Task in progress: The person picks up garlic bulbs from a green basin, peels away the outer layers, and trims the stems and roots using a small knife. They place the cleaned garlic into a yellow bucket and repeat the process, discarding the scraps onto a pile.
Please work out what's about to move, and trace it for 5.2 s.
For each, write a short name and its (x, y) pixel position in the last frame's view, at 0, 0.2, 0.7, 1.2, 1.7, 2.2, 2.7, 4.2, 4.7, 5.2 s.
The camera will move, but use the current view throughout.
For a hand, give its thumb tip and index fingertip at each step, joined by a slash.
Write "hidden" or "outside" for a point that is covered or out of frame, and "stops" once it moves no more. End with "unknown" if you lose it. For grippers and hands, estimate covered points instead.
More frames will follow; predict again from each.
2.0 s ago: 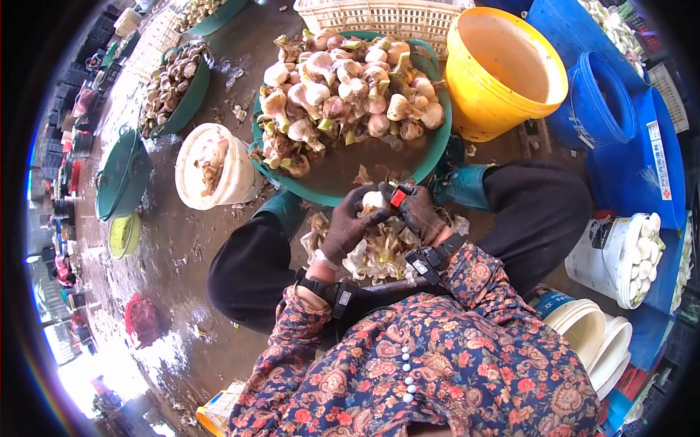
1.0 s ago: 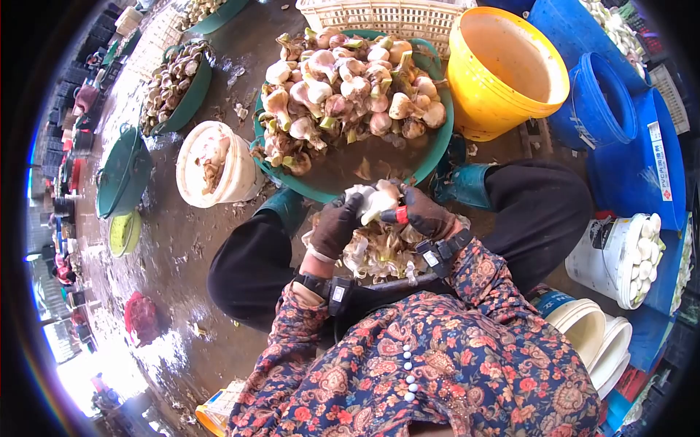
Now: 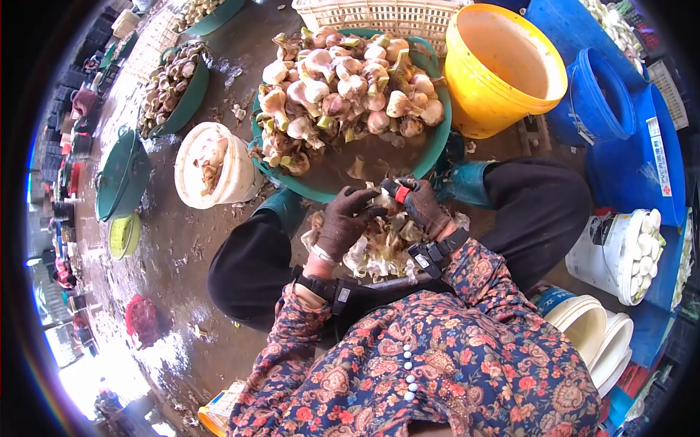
small knife with red band: (401, 193) (403, 191) (398, 202) (422, 180) (413, 188) (403, 190) (419, 173) (393, 206) (388, 207) (428, 173)
garlic bulb: (384, 198) (385, 199) (382, 204) (402, 188) (391, 197) (385, 205) (511, 39) hidden hidden hidden
garlic bulb: hidden hidden hidden hidden hidden hidden hidden (371, 197) (365, 198) (402, 181)
left hand: (381, 209)/(374, 196) (380, 217)/(378, 211) (380, 209)/(376, 196) (386, 256)/(377, 248) (373, 206)/(373, 206) (402, 232)/(402, 230) (315, 143)/(306, 114) (364, 200)/(364, 197) (350, 191)/(357, 186) (369, 248)/(358, 235)
right hand: (387, 183)/(385, 186) (389, 180)/(386, 184) (386, 194)/(381, 185) (413, 165)/(398, 174) (404, 177)/(390, 181) (396, 182)/(391, 192) (413, 154)/(392, 166) (376, 194)/(371, 189) (374, 204)/(372, 190) (416, 164)/(403, 169)

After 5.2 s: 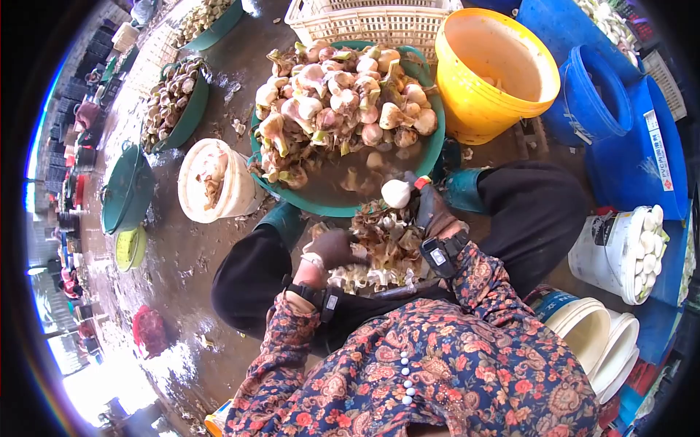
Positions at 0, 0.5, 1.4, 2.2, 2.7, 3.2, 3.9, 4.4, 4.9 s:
small knife with red band: (421, 182) (457, 161) (399, 198) (379, 229) (425, 183) (414, 195) (402, 195) (410, 212) (396, 221)
garlic bulb: (396, 192) (506, 30) hidden hidden hidden hidden hidden hidden hidden
garlic bulb: hidden hidden (372, 193) (361, 213) (402, 183) (392, 200) hidden hidden hidden
garlic bulb: hidden hidden hidden hidden hidden hidden (376, 194) (379, 213) (375, 221)
left hand: (366, 259)/(355, 246) (390, 166)/(389, 151) (383, 213)/(380, 199) (354, 216)/(355, 206) (363, 281)/(360, 268) (393, 124)/(401, 104) (390, 215)/(374, 180) (379, 229)/(380, 209) (379, 228)/(378, 213)
right hand: (409, 174)/(397, 180) (456, 137)/(431, 151) (388, 185)/(373, 198) (377, 223)/(361, 203) (415, 171)/(409, 182) (404, 188)/(406, 191) (386, 180)/(395, 190) (400, 195)/(390, 202) (380, 212)/(379, 215)

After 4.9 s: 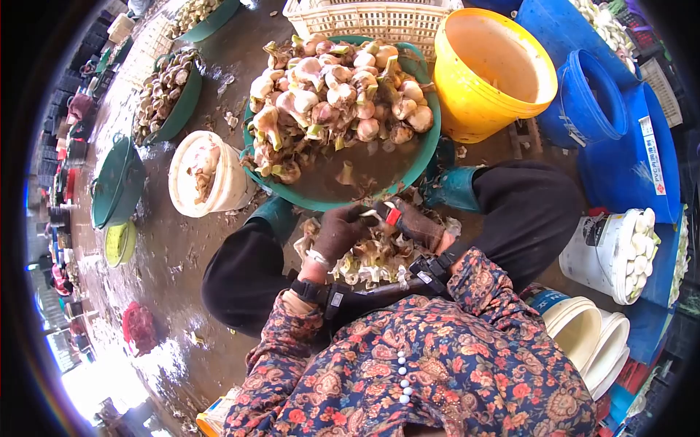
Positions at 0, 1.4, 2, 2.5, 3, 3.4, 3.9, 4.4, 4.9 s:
small knife with red band: (392, 217) (495, 156) (396, 190) (390, 203) (394, 201) (393, 221) (419, 185) (412, 191) (411, 181)
garlic bulb: (370, 217) (464, 99) hidden hidden hidden hidden hidden hidden hidden
garlic bulb: hidden hidden (376, 196) (369, 208) (370, 200) (365, 204) (397, 193) (391, 196) hidden
left hand: (374, 224)/(373, 209) (368, 151)/(359, 159) (389, 202)/(376, 183) (379, 219)/(369, 196) (380, 218)/(372, 190) (354, 206)/(357, 197) (343, 220)/(350, 222) (377, 186)/(368, 171) (388, 184)/(384, 171)
right hand: (375, 208)/(374, 211) (489, 133)/(456, 127) (385, 178)/(393, 194) (377, 195)/(381, 198) (386, 187)/(382, 212) (372, 219)/(364, 194) (406, 175)/(397, 180) (405, 182)/(400, 184) (398, 166)/(401, 177)

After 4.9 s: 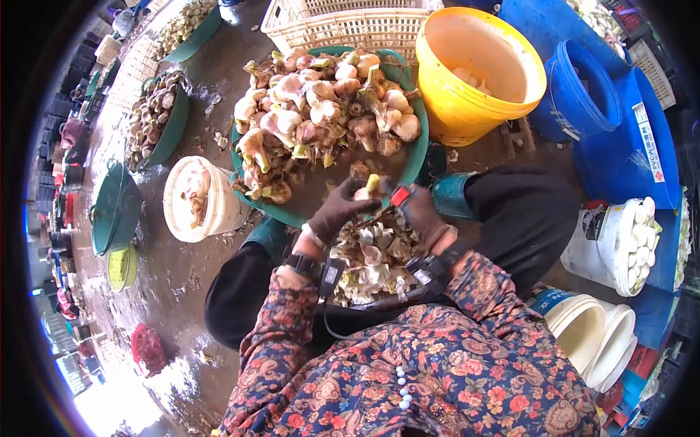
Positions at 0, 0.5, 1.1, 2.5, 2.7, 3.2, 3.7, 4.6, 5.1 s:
small knife with red band: (399, 197) (385, 224) (387, 219) (409, 200) (393, 213) (406, 201) (409, 200) (416, 187) (393, 209)
garlic bulb: (366, 193) (365, 227) (362, 225) (379, 207) (366, 225) (381, 205) (391, 211) (507, 52) hidden
garlic bulb: hidden hidden hidden hidden hidden hidden hidden (377, 185) (363, 208)
left hand: (376, 202)/(372, 187) (380, 245)/(367, 217) (371, 238)/(355, 201) (344, 254)/(345, 238) (359, 231)/(353, 213) (354, 253)/(355, 248) (273, 281)/(284, 272) (387, 197)/(379, 177) (372, 225)/(366, 198)
right hand: (385, 183)/(389, 193) (371, 216)/(377, 214) (372, 209)/(363, 213) (398, 187)/(385, 198) (376, 210)/(375, 211) (393, 194)/(379, 198) (401, 192)/(387, 196) (421, 167)/(407, 175) (379, 200)/(377, 204)

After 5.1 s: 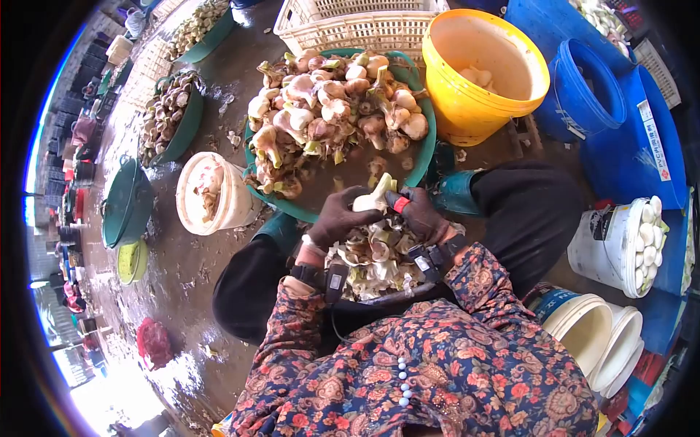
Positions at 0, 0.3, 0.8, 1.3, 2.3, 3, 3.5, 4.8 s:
small knife with red band: (400, 203) (399, 201) (394, 225) (381, 220) (505, 150) (405, 205) (402, 192) (392, 222)
garlic bulb: (371, 201) (372, 203) (367, 219) (358, 215) (466, 89) hidden hidden hidden
garlic bulb: hidden hidden hidden hidden hidden hidden (381, 193) (366, 213)
left hand: (379, 217)/(373, 191) (381, 217)/(366, 185) (356, 217)/(360, 216) (342, 215)/(350, 207) (388, 189)/(383, 171) (392, 186)/(379, 172) (377, 199)/(387, 184) (350, 217)/(347, 201)
right hand: (386, 194)/(385, 199) (390, 184)/(371, 196) (373, 223)/(367, 205) (370, 214)/(368, 203) (483, 125)/(454, 131) (396, 198)/(410, 204) (393, 181)/(391, 195) (370, 221)/(365, 203)

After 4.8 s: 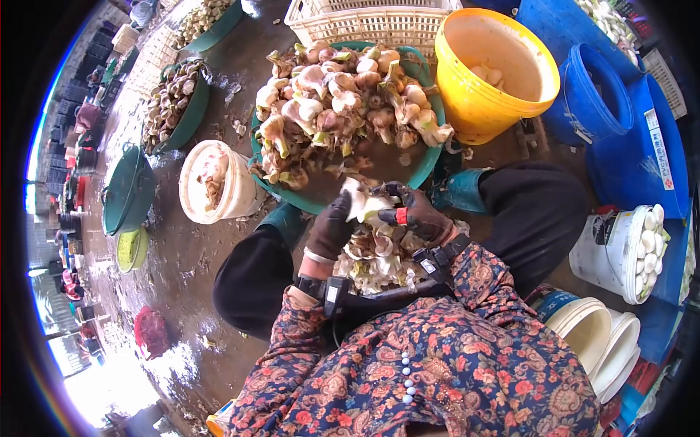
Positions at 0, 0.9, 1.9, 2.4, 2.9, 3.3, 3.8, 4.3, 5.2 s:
small knife with red band: (400, 216) (414, 194) (394, 202) (398, 204) (404, 192) (414, 186) (400, 193) (397, 205) (389, 226)
garlic bulb: (374, 206) (385, 185) (373, 210) (366, 210) (213, 176) hidden hidden hidden hidden
garlic bulb: hidden hidden hidden hidden hidden hidden (379, 193) (372, 203) (374, 208)
left hand: (357, 209)/(355, 193) (341, 217)/(337, 197) (360, 203)/(373, 203) (375, 232)/(364, 199) (211, 191)/(241, 161) (393, 187)/(375, 166) (388, 207)/(379, 187) (371, 215)/(373, 207) (358, 213)/(361, 196)
right hand: (379, 215)/(373, 195) (400, 191)/(390, 187) (381, 192)/(384, 202) (383, 195)/(375, 196) (395, 180)/(389, 192) (408, 176)/(405, 189) (390, 180)/(386, 187) (385, 195)/(383, 201) (379, 213)/(366, 194)

